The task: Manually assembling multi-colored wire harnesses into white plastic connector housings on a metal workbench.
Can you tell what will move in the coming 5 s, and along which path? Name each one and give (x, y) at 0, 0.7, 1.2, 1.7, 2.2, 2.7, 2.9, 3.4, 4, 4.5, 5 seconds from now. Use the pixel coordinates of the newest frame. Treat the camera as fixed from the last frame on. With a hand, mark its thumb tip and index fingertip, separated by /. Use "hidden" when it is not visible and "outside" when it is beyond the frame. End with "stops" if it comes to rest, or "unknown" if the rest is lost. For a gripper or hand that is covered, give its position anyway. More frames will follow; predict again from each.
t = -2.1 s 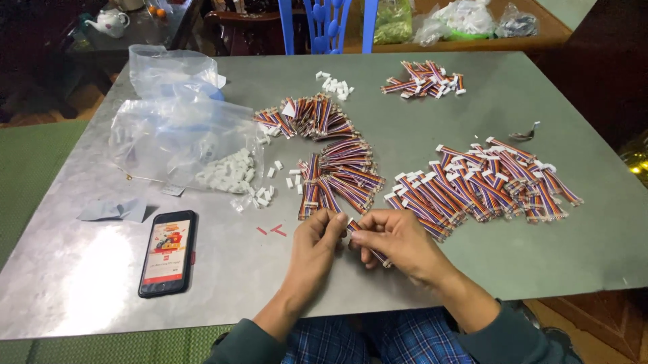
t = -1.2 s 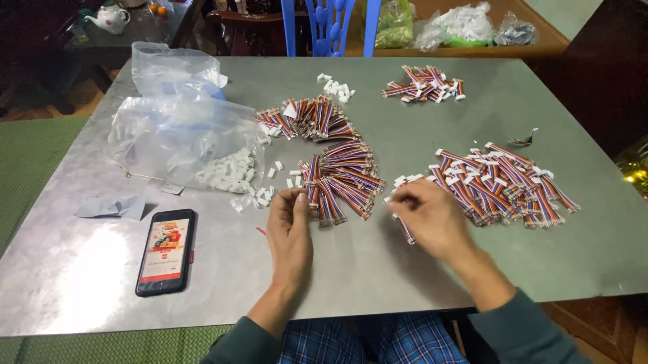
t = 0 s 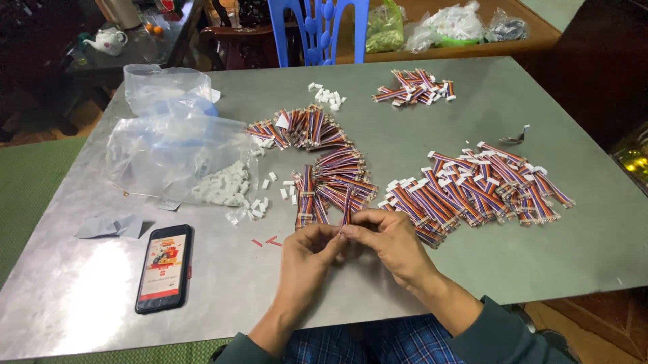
multicolored ribbon wire harness: (347, 211) (359, 227) (358, 261) (361, 263) (359, 249) (366, 234) (375, 238) (363, 234) (360, 235) (362, 234) (366, 240)
left hand: (347, 234)/(349, 242) (357, 249)/(355, 260) (349, 236)/(346, 232) (346, 233)/(343, 239) (343, 229)/(340, 237) (341, 223)/(325, 209) (262, 219)/(254, 207) (292, 211)/(291, 208) (332, 221)/(340, 212) (336, 224)/(343, 216) (341, 228)/(346, 220)
right hand: (342, 229)/(341, 233) (350, 226)/(359, 238) (337, 249)/(348, 252) (338, 253)/(349, 258) (341, 237)/(354, 253) (348, 228)/(349, 235) (353, 225)/(355, 231) (347, 232)/(350, 236) (350, 232)/(347, 237) (350, 233)/(348, 239) (354, 237)/(355, 245)

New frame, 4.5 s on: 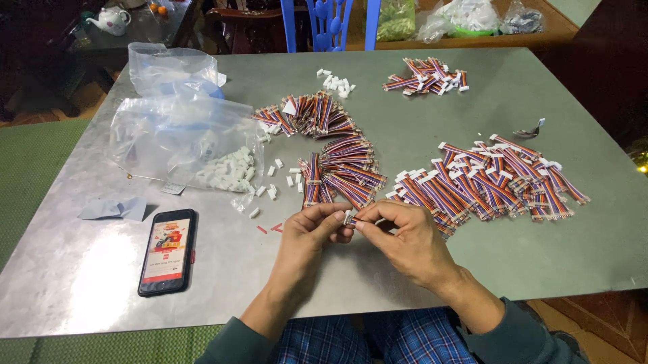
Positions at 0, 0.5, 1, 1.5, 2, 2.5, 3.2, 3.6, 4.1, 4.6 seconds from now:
multicolored ribbon wire harness: (371, 225) (374, 232) (378, 237) (380, 237) (376, 235) (375, 230) stops
left hand: (344, 214)/(351, 207) (349, 218)/(354, 210) (350, 221)/(354, 213) (352, 224)/(355, 213) stops

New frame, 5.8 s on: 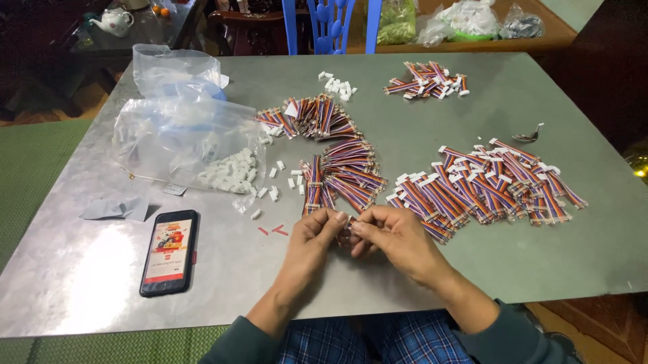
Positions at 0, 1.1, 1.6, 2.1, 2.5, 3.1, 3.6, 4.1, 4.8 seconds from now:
multicolored ribbon wire harness: (364, 237) (373, 251) (374, 242) (373, 238) (402, 203) (388, 208) stops
small white connector housing: (348, 223) (350, 235) (352, 221) (352, 220) (393, 194) (378, 195) stops
multicolored ribbon wire harness: hidden hidden hidden (297, 200) (303, 231) (357, 230) (359, 233) (356, 227) (363, 213)
left hand: (344, 215)/(348, 230) (349, 221)/(348, 238) (315, 207)/(303, 199) (286, 208)/(283, 199) (309, 229)/(298, 227) (256, 297)/(210, 257) (233, 314)/(174, 282) (334, 281)/(319, 249) (358, 232)/(359, 240)
right hand: (352, 226)/(350, 236) (352, 240)/(355, 244) (353, 229)/(356, 234) (353, 227)/(355, 233) (384, 204)/(391, 186) (347, 226)/(341, 237) (346, 230)/(341, 242) (344, 229)/(338, 228) (354, 230)/(360, 231)

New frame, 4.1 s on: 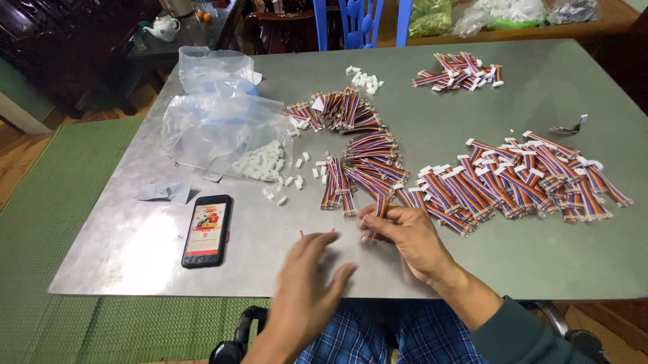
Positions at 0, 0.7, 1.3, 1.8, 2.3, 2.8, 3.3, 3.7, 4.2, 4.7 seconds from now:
multicolored ribbon wire harness: (377, 217) (383, 204) (392, 217) (382, 250) (391, 258) (389, 237) (400, 218) (394, 216) stops
left hand: (353, 266)/(340, 236) (378, 221)/(379, 229) (383, 227)/(386, 226) (384, 226)/(378, 230) (387, 231)/(381, 235) (374, 214)/(369, 223) (296, 200)/(295, 195) (366, 213)/(365, 204) (366, 210)/(374, 202) (368, 205)/(377, 197)
right hand: (365, 219)/(359, 218) (374, 220)/(380, 221) (385, 209)/(403, 222) (375, 233)/(384, 245) (382, 245)/(392, 252) (374, 224)/(370, 227) (385, 214)/(385, 217) (382, 217)/(383, 221) (381, 218)/(376, 225) (384, 213)/(382, 219)

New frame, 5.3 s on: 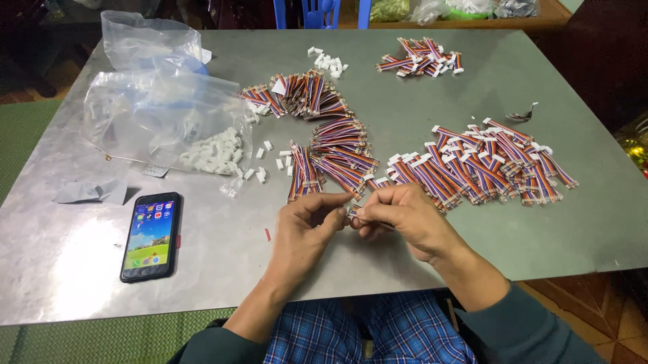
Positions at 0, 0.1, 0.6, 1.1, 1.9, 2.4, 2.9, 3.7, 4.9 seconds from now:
multicolored ribbon wire harness: (376, 220) (371, 218) (366, 214) (364, 215) (363, 217) (363, 219) (360, 215) (360, 219) (373, 217)
small white connector housing: (351, 211) (349, 210) (348, 209) (347, 211) (344, 210) (345, 211) (343, 206) (345, 209) (356, 194)
left hand: (346, 210)/(351, 196) (343, 212)/(348, 197) (342, 210)/(347, 195) (344, 211)/(351, 199) (340, 212)/(345, 199) (340, 211)/(346, 199) (337, 200)/(346, 197) (342, 200)/(346, 215) (310, 186)/(311, 182)
right hand: (359, 214)/(358, 220) (355, 219)/(355, 220) (355, 212)/(352, 214) (356, 214)/(355, 219) (352, 217)/(349, 214) (351, 212)/(348, 213) (353, 212)/(342, 213) (347, 206)/(344, 214) (357, 202)/(356, 207)

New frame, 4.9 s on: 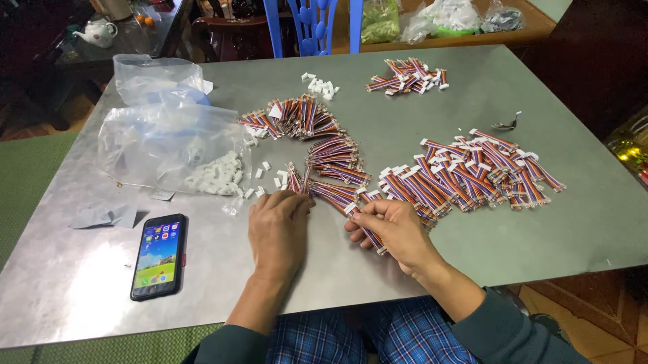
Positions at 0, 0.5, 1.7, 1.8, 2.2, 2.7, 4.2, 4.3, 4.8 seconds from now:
multicolored ribbon wire harness: (368, 230) (395, 208) hidden hidden hidden hidden hidden hidden hidden
small white connector housing: (350, 208) (387, 190) hidden hidden hidden hidden hidden hidden hidden
multicolored ribbon wire harness: (306, 182) (292, 180) (343, 201) (344, 204) (347, 214) (358, 230) (367, 218) (369, 217) (358, 222)
left hand: (307, 203)/(308, 199) (292, 201)/(290, 186) (346, 227)/(331, 198) (346, 228)/(329, 198) (351, 235)/(333, 197) (362, 252)/(353, 210) (310, 200)/(283, 186) (274, 195)/(252, 181) (291, 211)/(284, 209)
right hand: (352, 216)/(351, 222) (391, 201)/(394, 199) (342, 224)/(341, 230) (341, 227)/(341, 230) (342, 232)/(343, 235) (349, 220)/(364, 230) (354, 206)/(354, 216) (355, 207)/(358, 218) (343, 221)/(344, 225)

